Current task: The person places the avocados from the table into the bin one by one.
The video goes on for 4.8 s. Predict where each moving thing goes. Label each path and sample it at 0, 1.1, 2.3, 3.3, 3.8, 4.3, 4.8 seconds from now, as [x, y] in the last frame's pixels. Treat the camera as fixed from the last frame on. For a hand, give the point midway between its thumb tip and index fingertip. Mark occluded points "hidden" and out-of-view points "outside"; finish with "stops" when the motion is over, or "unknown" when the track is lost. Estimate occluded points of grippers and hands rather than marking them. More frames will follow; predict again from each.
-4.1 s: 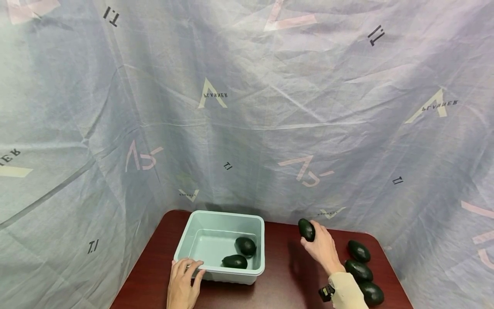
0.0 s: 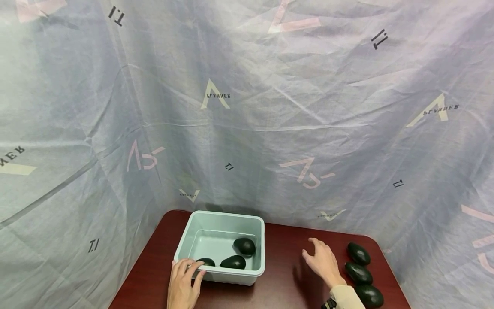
dark green avocado: [369, 296] [369, 296] hidden [361, 287] [363, 285] [359, 276] [351, 268]
right hand: [307, 246] [333, 259] [358, 270] [365, 288] [366, 290] [361, 281] [349, 268]

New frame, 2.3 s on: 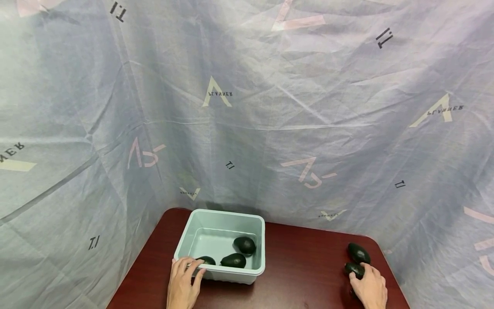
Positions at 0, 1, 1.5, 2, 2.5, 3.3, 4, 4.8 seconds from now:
dark green avocado: hidden [361, 288] [363, 286] [360, 277] [352, 268] [320, 248] [293, 240] [262, 233]
right hand: [359, 271] [365, 289] [365, 291] [361, 281] [350, 268] [318, 247] [291, 239] [260, 231]

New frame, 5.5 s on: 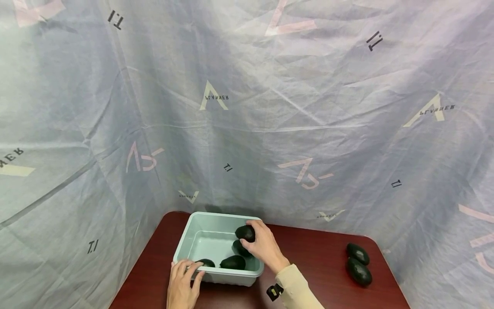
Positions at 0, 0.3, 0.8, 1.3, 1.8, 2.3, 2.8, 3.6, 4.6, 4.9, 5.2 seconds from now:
dark green avocado: [245, 233] [244, 259] stops
dark green avocado: [359, 272] [359, 272] [359, 272] [359, 272] [359, 272] [359, 272] [359, 272] [357, 269] [354, 269] [342, 263] [313, 241]
right hand: [244, 231] [244, 233] [248, 234] [261, 234] [276, 236] [293, 242] [317, 252] [355, 268] [359, 273] [343, 263] [314, 242]

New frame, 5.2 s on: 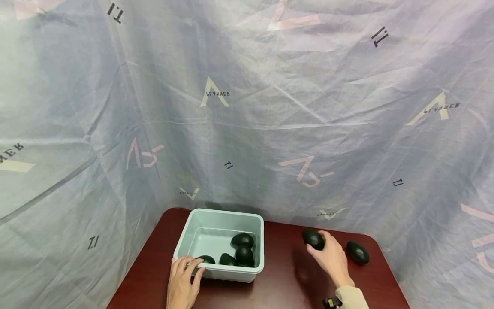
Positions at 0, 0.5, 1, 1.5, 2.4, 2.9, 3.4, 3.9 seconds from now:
dark green avocado: [313, 239] [270, 227] [238, 233] [211, 237] stops
dark green avocado: [358, 252] [358, 252] [358, 252] [358, 252] [358, 252] [352, 248] [349, 250] [300, 221]
right hand: [314, 240] [271, 228] [239, 233] [251, 230] [334, 236] [349, 246] [350, 252] [299, 222]

